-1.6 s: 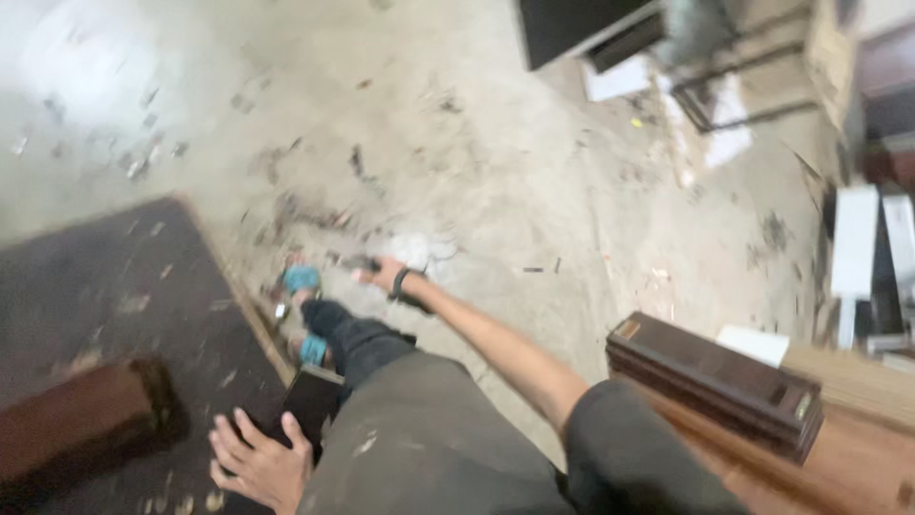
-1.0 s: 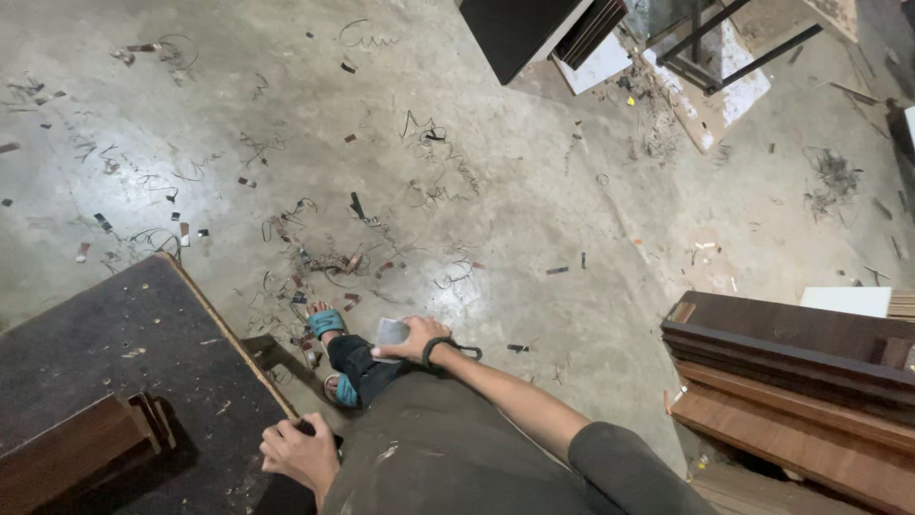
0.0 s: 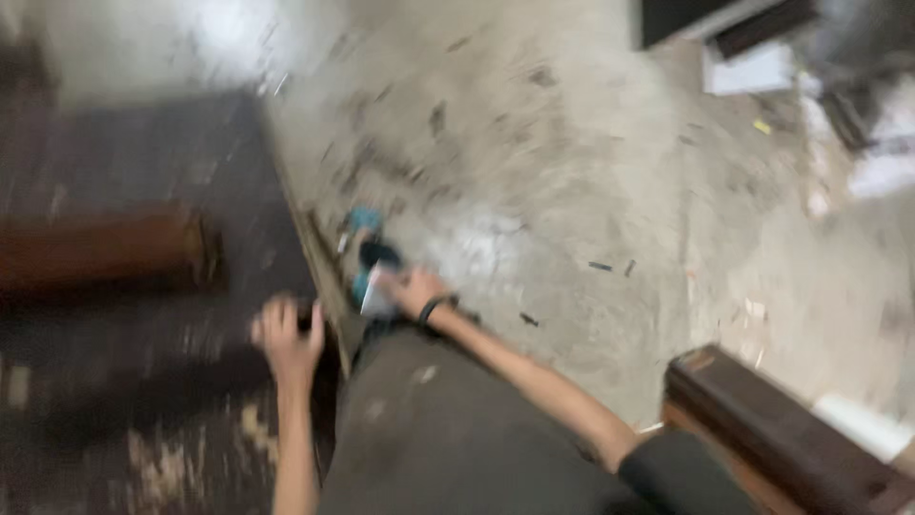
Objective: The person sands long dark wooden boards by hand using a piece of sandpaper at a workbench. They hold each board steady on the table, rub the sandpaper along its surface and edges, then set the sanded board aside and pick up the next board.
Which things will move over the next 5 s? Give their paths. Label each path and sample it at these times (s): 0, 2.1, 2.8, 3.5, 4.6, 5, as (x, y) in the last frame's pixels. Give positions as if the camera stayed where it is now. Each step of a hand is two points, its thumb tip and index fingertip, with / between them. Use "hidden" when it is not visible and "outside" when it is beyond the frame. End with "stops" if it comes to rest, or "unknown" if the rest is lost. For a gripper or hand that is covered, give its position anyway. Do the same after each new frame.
metal scraper with black handle: (386, 293) (322, 328) (353, 299) (335, 246) (309, 222) (373, 222)
long black wooden board: (307, 393) (136, 412) (278, 390) (291, 413) (272, 393) (275, 401)
left hand: (317, 308)/(297, 303) (130, 322)/(81, 323) (286, 283)/(269, 280) (277, 288)/(272, 279) (265, 261)/(259, 250) (339, 317)/(277, 294)
right hand: (375, 279)/(395, 288) (306, 339)/(287, 306) (345, 306)/(342, 263) (332, 274)/(301, 249) (290, 233)/(291, 207) (432, 166)/(440, 186)

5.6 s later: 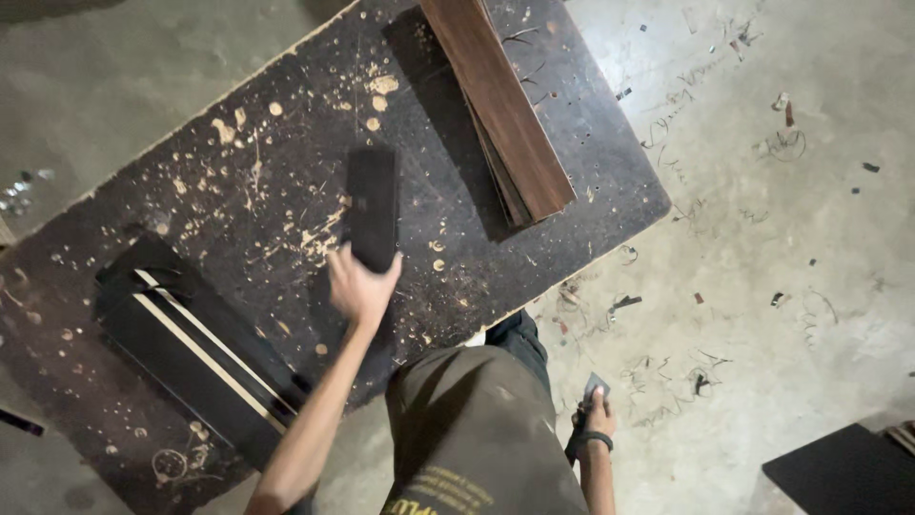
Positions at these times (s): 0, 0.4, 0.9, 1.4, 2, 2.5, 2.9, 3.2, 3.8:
metal scraper with black handle: (593, 398) (602, 397) (595, 387) (585, 372) (557, 414) (505, 369) (507, 370) (493, 377) (561, 369)
long black wooden board: (373, 215) (448, 137) (480, 222) stops
long black wooden board: (193, 379) (193, 379) (186, 373) (188, 381) (456, 323) (472, 326) (477, 325) (473, 324) (456, 328)
left hand: (400, 255)/(352, 244) (471, 171)/(434, 139) (253, 334)/(180, 369) (225, 362)/(166, 395) (453, 344)/(457, 288) (473, 315)/(470, 281) (508, 305)/(507, 286) (504, 310)/(505, 291) (532, 324)/(530, 303)
right hand: (603, 380)/(596, 389) (612, 372)/(603, 385) (600, 350)/(591, 374) (579, 350)/(584, 368) (584, 368)/(578, 364) (546, 355)/(506, 348) (541, 348)/(501, 357) (531, 349)/(495, 362) (548, 374)/(582, 359)

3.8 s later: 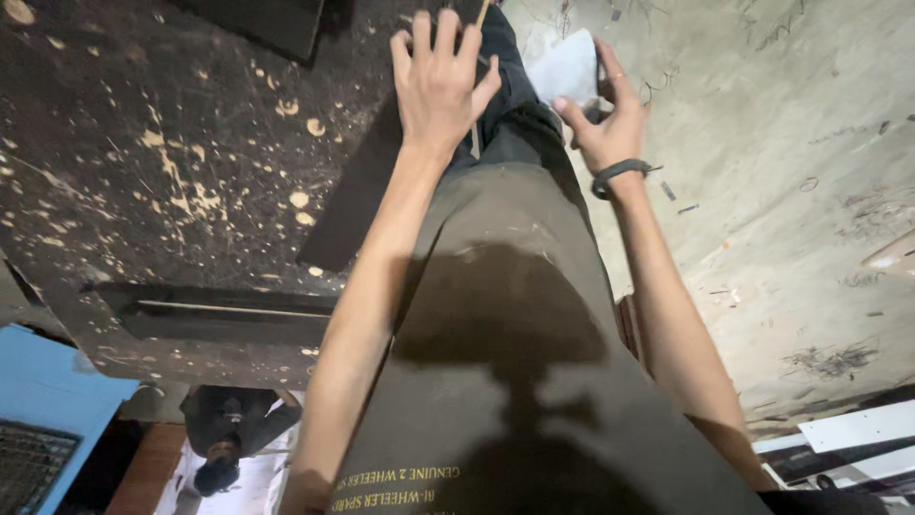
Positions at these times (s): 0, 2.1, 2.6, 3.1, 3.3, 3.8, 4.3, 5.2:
metal scraper with black handle: (575, 83) (566, 108) (591, 42) outside (772, 11) (671, 102) (517, 161) (571, 95)
long black wooden board: (379, 164) (372, 167) (347, 158) (317, 147) (303, 142) (362, 122) (307, 150) (296, 141)
left hand: (493, 58)/(468, 31) (233, 195)/(223, 193) unknown
right hand: (558, 106)/(601, 45) (543, 129)/(529, 80) unknown

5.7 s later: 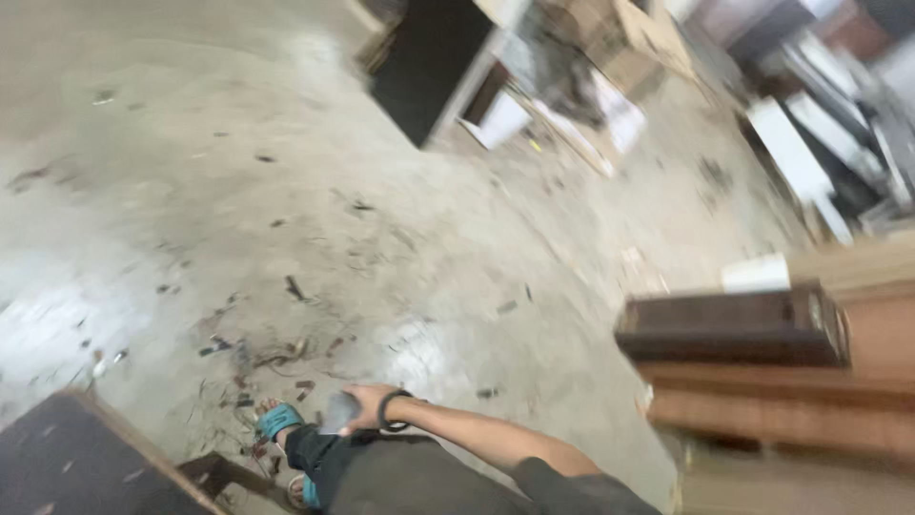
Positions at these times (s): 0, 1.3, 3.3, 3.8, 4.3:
metal scraper with black handle: (346, 412) (340, 475) hidden hidden (313, 406)
left hand: (270, 456)/(244, 479) (325, 495)/(315, 487) unknown
right hand: (331, 443)/(332, 384) (312, 483)/(340, 457) outside unknown

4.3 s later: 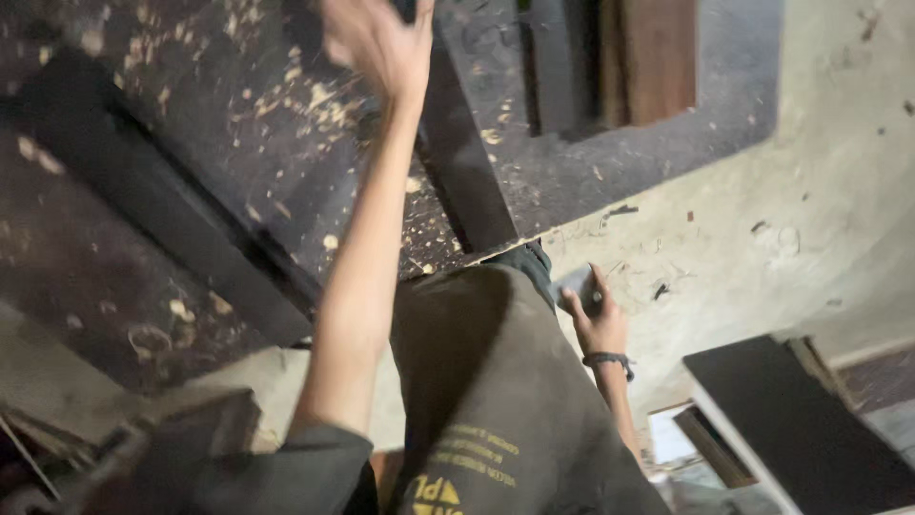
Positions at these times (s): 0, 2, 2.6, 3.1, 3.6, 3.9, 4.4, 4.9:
metal scraper with black handle: (582, 292) (569, 238) (615, 200) (547, 357) (599, 303) (586, 313) (593, 284) (573, 285)
long black wooden board: (455, 122) (470, 205) (486, 203) (509, 136) (564, 43) (569, 92) stops
long black wooden board: (164, 215) (164, 215) (164, 215) (164, 215) (164, 215) (164, 215) (161, 207) (438, 206)
left hand: outside (556, 208)/(567, 203) (544, 205)/(569, 178) (479, 185)/(455, 114) outside (342, 100)/(276, 85) (229, 209)/(163, 244) (409, 218)/(390, 170)
right hand: (563, 292)/(594, 264) (560, 219)/(583, 221) (623, 193)/(633, 199) (545, 334)/(543, 337) (596, 290)/(609, 286) (571, 294)/(582, 298) (605, 251)/(592, 278) (556, 270)/(593, 263)

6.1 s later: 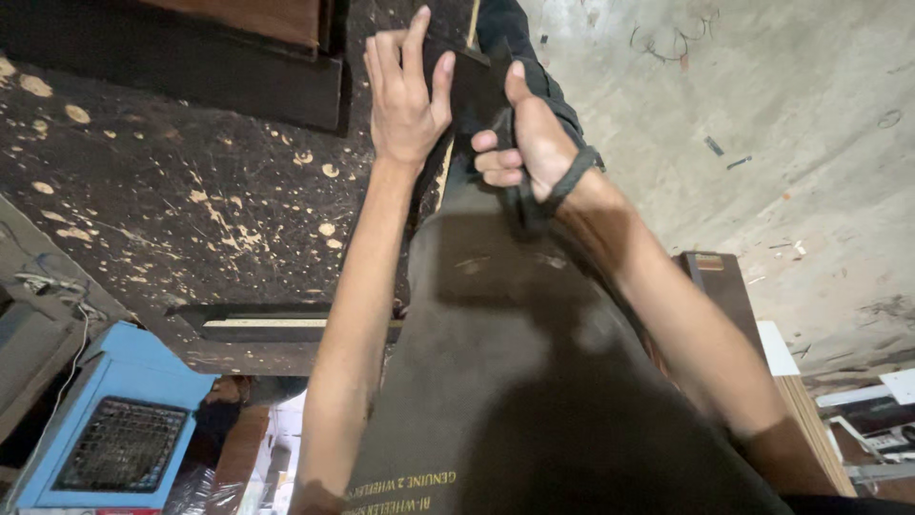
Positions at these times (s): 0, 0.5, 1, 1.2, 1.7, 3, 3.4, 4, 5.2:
metal scraper with black handle: (508, 136) (555, 90) (553, 104) (504, 122) (512, 107) (560, 126) (545, 95) (523, 51) (538, 183)
long black wooden board: (415, 157) (418, 147) (382, 206) (388, 204) (389, 208) hidden hidden (304, 192) (346, 184)
left hand: (449, 58)/(421, 13) (474, 48)/outside (482, 66)/(463, 52) (432, 72)/(410, 60) (440, 85)/(434, 75) unknown
right hand: (519, 64)/(487, 115) (570, 14)/(535, 56) (524, 122)/(577, 43) (486, 136)/(521, 67) (493, 125)/(503, 64) (552, 146)/(535, 102) (297, 138)/(251, 96) (510, 68)/outside (544, 128)/(522, 172)

